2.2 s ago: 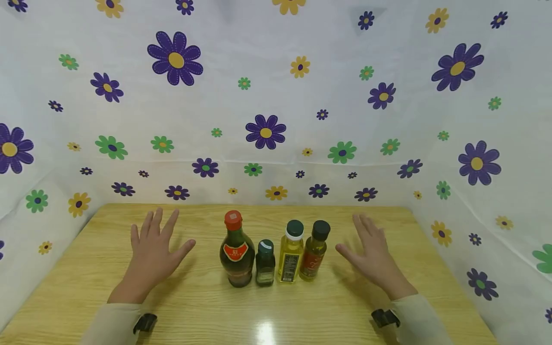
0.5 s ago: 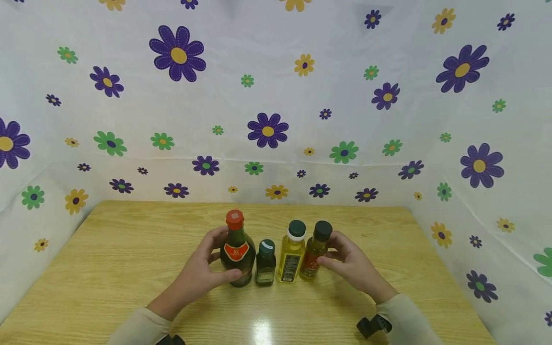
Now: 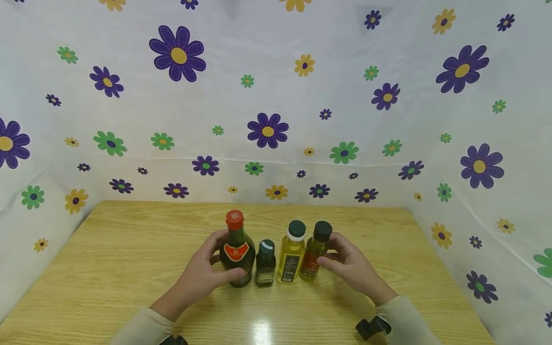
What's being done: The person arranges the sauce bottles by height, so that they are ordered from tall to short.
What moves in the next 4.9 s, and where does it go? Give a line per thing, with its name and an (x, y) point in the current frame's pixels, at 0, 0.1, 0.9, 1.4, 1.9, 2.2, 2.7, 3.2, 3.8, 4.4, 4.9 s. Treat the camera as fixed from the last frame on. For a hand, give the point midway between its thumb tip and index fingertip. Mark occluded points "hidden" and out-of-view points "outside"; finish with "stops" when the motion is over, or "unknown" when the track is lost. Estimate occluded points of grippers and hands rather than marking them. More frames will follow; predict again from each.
tall dark green bottle with red cap: (238, 254) (238, 254) (238, 254) (238, 254) (238, 254) (238, 253) (231, 249) (228, 239) (233, 219) (232, 211) (228, 208)
left hand: (243, 247) (243, 247) (243, 247) (243, 248) (242, 247) (241, 247) (235, 244) (234, 234) (238, 216) (237, 208) (233, 206)

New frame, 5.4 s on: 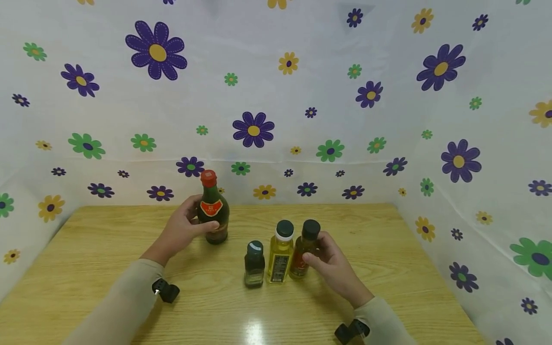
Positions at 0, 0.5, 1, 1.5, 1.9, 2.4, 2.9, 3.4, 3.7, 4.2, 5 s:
left hand: (218, 208) (217, 209) (216, 210) (214, 208) (205, 208) (190, 209) (204, 230) (236, 256) (247, 258) (255, 257) (254, 258)

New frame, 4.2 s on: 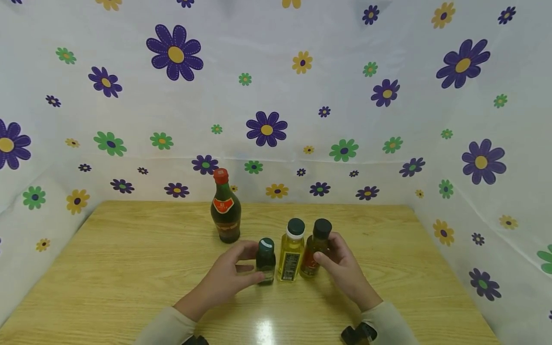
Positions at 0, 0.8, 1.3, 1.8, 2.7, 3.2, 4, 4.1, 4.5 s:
yellow oil bottle with black label: (292, 252) (292, 252) (292, 252) (292, 252) (292, 252) (292, 252) (290, 250) (289, 248) (286, 233)
right hand: (316, 242) (316, 242) (318, 241) (328, 224) (299, 226) (294, 231) (292, 228) (292, 226) (286, 211)

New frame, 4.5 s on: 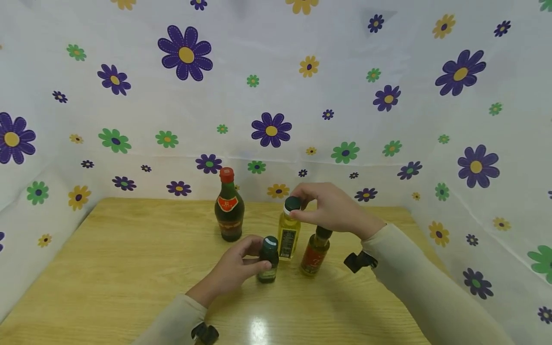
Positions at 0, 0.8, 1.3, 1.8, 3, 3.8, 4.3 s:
yellow oil bottle with black label: (289, 231) (267, 217) (264, 214) stops
right hand: (291, 209) (269, 198) (266, 194) (264, 192) (271, 188) (308, 207) (322, 233)

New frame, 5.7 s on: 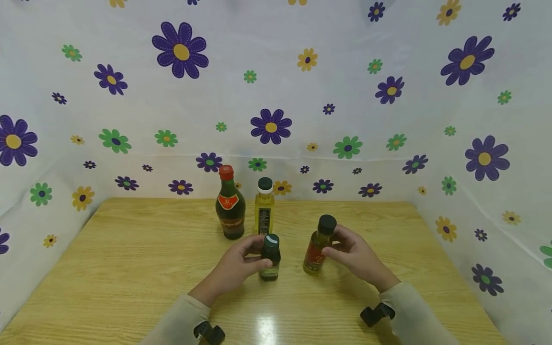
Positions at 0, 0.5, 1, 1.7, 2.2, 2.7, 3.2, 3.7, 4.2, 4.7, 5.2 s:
red-labelled sauce bottle with black cap: (318, 246) (320, 245) (314, 230) (297, 211) (290, 211) (293, 214) stops
right hand: (321, 237) (322, 235) (316, 220) (298, 203) (291, 203) (294, 205) (297, 206) (296, 205) (296, 205) (314, 206) (317, 224)

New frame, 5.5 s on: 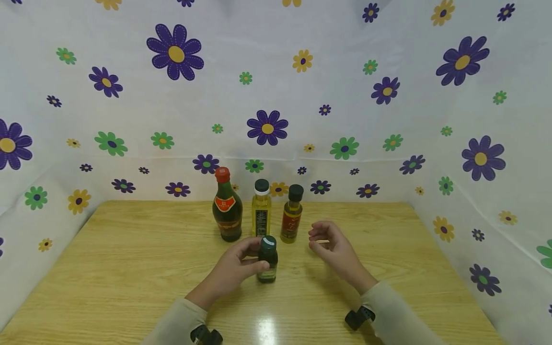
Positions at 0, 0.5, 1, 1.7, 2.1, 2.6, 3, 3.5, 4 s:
left hand: (270, 249) (269, 251) (247, 224) (218, 190) (228, 196) stops
right hand: (311, 233) (303, 241) (289, 246) (271, 252) stops

